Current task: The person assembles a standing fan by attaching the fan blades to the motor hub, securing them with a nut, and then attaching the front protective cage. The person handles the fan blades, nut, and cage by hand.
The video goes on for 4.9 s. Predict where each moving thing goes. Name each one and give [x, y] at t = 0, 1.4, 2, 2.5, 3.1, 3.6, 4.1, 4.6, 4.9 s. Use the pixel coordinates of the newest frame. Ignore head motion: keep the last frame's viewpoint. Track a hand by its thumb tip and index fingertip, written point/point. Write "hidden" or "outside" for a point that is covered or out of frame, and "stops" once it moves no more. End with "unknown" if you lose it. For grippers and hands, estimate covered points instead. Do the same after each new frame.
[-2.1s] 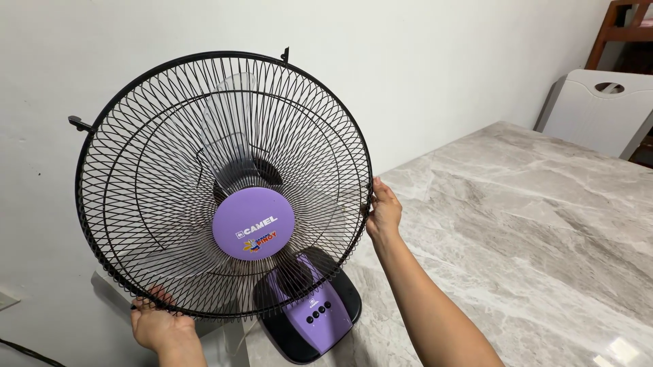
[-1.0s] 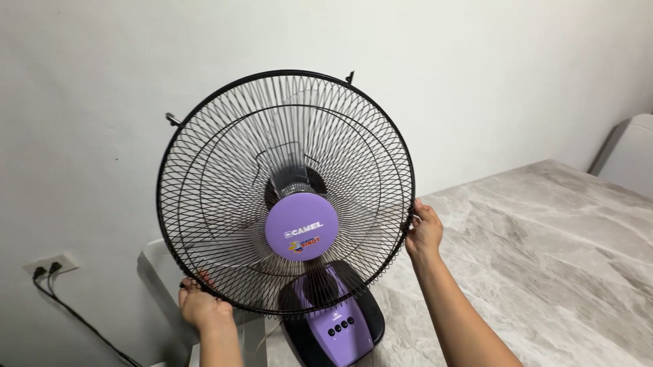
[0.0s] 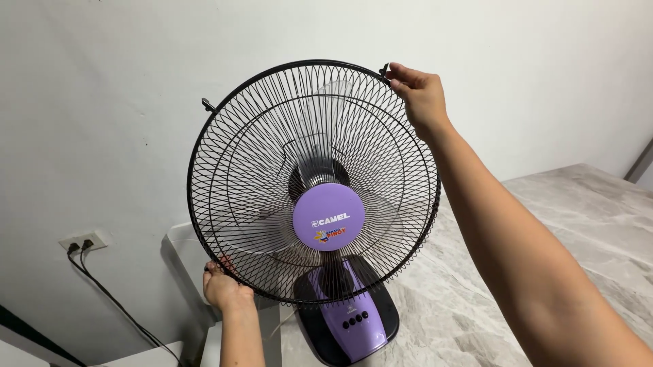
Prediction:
black wire fan cage with purple center badge: [325, 208] [323, 209] [330, 202] [341, 197] stops
left hand: [210, 267]/[215, 262] [208, 266]/[215, 263] [207, 259]/[219, 256] [211, 257]/[224, 254] [216, 256]/[226, 253] stops
right hand: [392, 80]/[389, 64] [398, 85]/[368, 70] [396, 77]/[372, 58] [320, 49]/[313, 35] [246, 90]/[213, 82] [251, 94]/[206, 96] [238, 91]/[209, 95] [226, 96]/[210, 98] [215, 98]/[210, 94]

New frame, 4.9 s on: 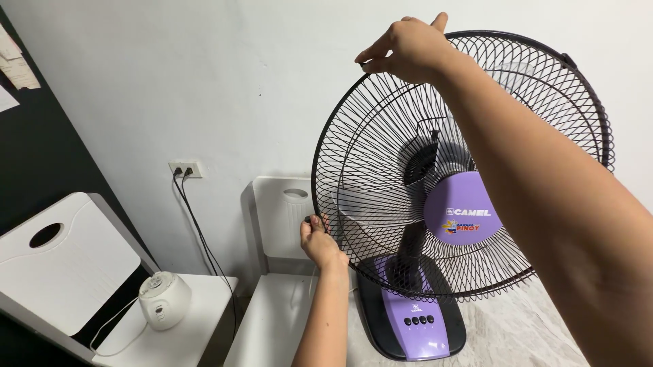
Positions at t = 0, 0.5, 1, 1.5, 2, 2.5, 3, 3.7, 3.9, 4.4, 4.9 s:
left hand: [312, 216]/[321, 223] [310, 214]/[319, 221] [308, 214]/[320, 220] [307, 214]/[319, 221] [308, 215]/[318, 222] [308, 216]/[319, 219] [309, 217]/[315, 219] [315, 211]/[318, 212] [320, 209]/[322, 209] [312, 211]/[310, 205] [312, 223]/[312, 216]
right hand: [369, 65]/[363, 61] [363, 58]/[366, 56] [362, 69]/[362, 67] [361, 68]/[357, 73] [358, 74]/[351, 76] [398, 48]/[393, 43] [588, 164]/[628, 136] [370, 305]/[361, 294] [347, 271]/[340, 259] [351, 259]/[343, 249] [349, 258]/[341, 250]

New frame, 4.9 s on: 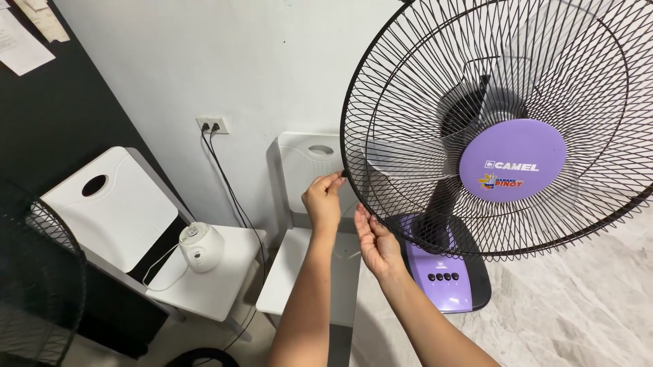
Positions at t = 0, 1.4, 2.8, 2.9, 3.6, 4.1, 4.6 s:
black wire fan cage with purple center badge: [514, 150] [506, 149] [481, 153] stops
left hand: [338, 179]/[338, 172] [341, 183]/[342, 175] [436, 196]/[406, 152] [439, 201]/[408, 156] [434, 222]/[418, 166] [421, 226]/[416, 168] [422, 230]/[412, 170]
right hand: [374, 216]/[367, 208] [642, 211]/[572, 201] [597, 206]/outside [568, 213]/[631, 165] [539, 233]/[606, 188] stops

